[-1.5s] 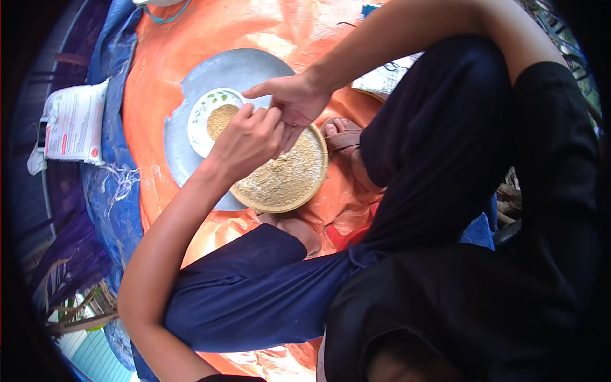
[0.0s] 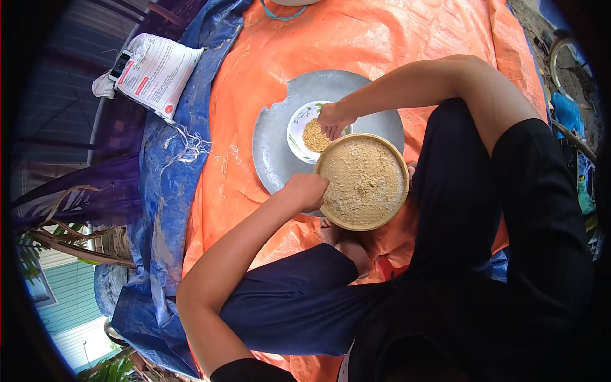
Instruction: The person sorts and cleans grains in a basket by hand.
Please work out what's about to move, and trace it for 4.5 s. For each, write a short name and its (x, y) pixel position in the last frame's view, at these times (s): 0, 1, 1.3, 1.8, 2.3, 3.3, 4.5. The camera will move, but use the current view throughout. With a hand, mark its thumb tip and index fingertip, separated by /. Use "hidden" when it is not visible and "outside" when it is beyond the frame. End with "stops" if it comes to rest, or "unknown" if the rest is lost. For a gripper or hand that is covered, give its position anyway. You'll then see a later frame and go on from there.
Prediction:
left hand: (316, 196)/(316, 190) (313, 193)/(313, 187) (313, 194)/(313, 187) (315, 191)/(315, 185) (321, 182)/(323, 172) (333, 197)/(352, 182) (364, 196)/(372, 187)
right hand: (323, 124)/(324, 132) (299, 130)/(307, 127) (299, 131)/(306, 125) (339, 155)/(313, 138) (395, 152)/(366, 154) (393, 140)/(369, 141) (428, 151)/(426, 146)

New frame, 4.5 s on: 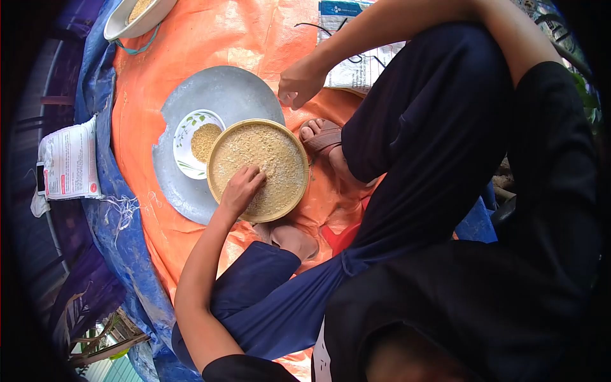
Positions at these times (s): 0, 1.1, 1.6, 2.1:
left hand: (261, 185)/(263, 174) (255, 183)/(252, 171) (274, 177)/(265, 168) (262, 185)/(261, 179)
right hand: (294, 111)/(294, 105) (236, 175)/(229, 171) (283, 146)/(273, 154) (279, 146)/(269, 155)

